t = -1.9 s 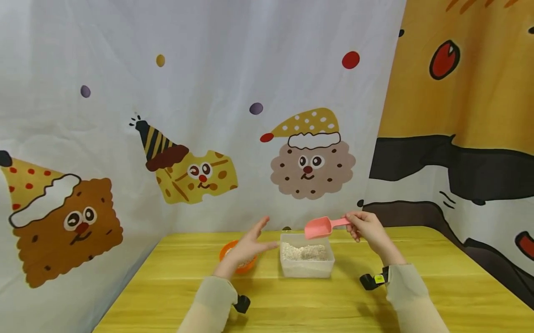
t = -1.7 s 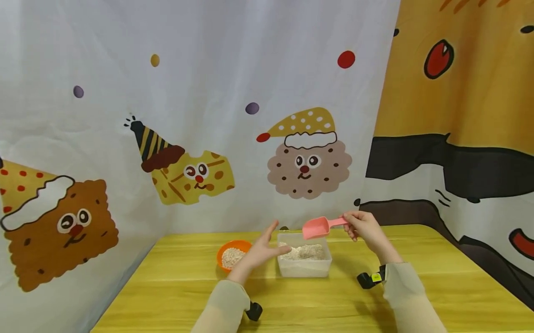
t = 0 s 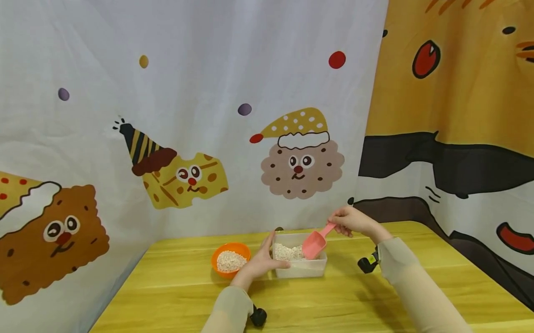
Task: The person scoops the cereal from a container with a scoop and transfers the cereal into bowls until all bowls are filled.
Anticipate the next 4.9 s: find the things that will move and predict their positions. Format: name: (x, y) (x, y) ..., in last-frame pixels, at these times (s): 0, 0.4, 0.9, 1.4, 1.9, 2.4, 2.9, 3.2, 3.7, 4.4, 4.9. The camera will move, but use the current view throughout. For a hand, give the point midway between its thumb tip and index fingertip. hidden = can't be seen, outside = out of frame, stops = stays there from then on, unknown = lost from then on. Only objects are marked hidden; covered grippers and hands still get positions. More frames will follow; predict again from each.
pink plastic scoop: (318, 240) (314, 243) (308, 248) (301, 250) (299, 250) (300, 249) (302, 248) (303, 247) (305, 238) (308, 233) (308, 234)
left hand: (284, 246) (284, 246) (284, 246) (284, 246) (284, 246) (284, 245) (284, 246) (284, 246) (284, 246) (283, 245) (271, 230)
right hand: (330, 224) (327, 229) (323, 237) (316, 240) (314, 242) (315, 241) (317, 240) (318, 238) (324, 232) (328, 227) (328, 228)

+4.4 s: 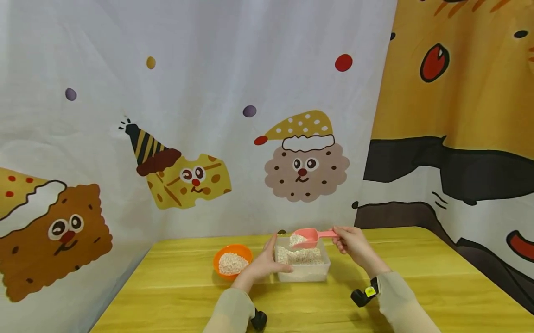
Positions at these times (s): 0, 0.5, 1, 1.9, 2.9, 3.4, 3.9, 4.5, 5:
pink plastic scoop: (311, 237) (311, 237) (311, 239) (311, 238) (303, 233) (285, 232) (274, 230) (260, 232) (252, 235)
left hand: (286, 249) (274, 233) (238, 239) (227, 258) stops
right hand: (332, 231) (332, 232) (330, 233) (332, 232) (323, 228) (305, 226) (292, 222) (277, 223) (268, 225)

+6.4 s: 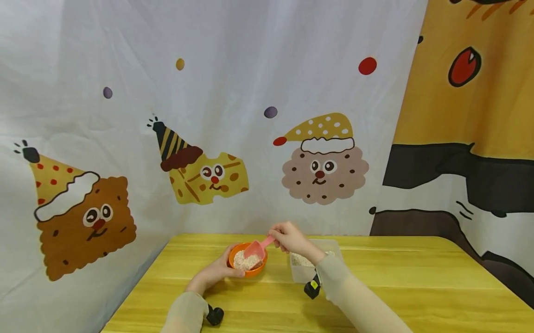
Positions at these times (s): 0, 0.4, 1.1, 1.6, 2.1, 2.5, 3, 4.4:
pink plastic scoop: (259, 248) (266, 246) (293, 234) (324, 231) (336, 233) (336, 234) (335, 237) (337, 242)
left hand: (244, 258) (244, 259) (243, 258) (243, 258) (244, 258) (243, 239) (289, 237) (302, 250)
right hand: (270, 237) (276, 234) (310, 223) (345, 223) (359, 226) (360, 228) (356, 229) (347, 226)

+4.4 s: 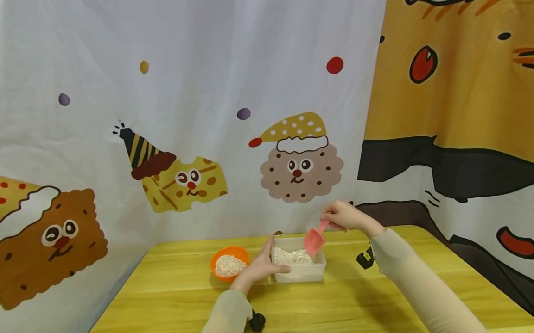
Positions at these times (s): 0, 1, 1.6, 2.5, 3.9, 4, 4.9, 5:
pink plastic scoop: (316, 239) (313, 252) (311, 255) (306, 254) (309, 244) stops
left hand: (283, 250) (283, 250) (283, 250) (283, 250) (283, 250) (283, 250) (265, 228) (258, 228)
right hand: (324, 222) (325, 241) (326, 246) (322, 248) (327, 238) stops

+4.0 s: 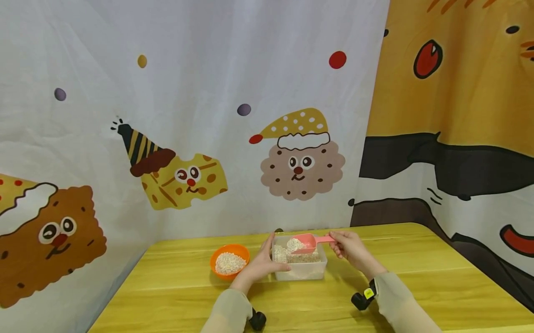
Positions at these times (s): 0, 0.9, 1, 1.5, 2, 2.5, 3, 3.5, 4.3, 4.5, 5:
pink plastic scoop: (310, 242) (310, 242) (309, 242) (310, 242) (310, 242) (310, 242) (308, 240) (299, 236) (278, 231) (272, 230) (262, 231)
left hand: (284, 248) (265, 226) (258, 226) (229, 235) (220, 250) (222, 258) stops
right hand: (329, 236) (329, 235) (329, 236) (330, 236) (330, 235) (329, 236) (328, 234) (318, 229) (296, 223) (290, 222) (279, 222)

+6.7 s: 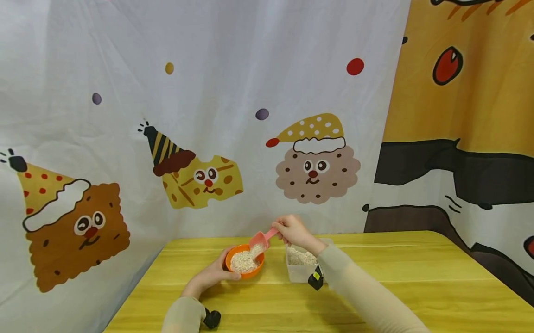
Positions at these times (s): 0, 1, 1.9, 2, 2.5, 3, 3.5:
pink plastic scoop: (263, 240) (273, 234) (315, 232) (318, 232) (323, 233) stops
right hand: (273, 230) (288, 222) (336, 224) (338, 224) (345, 226) stops

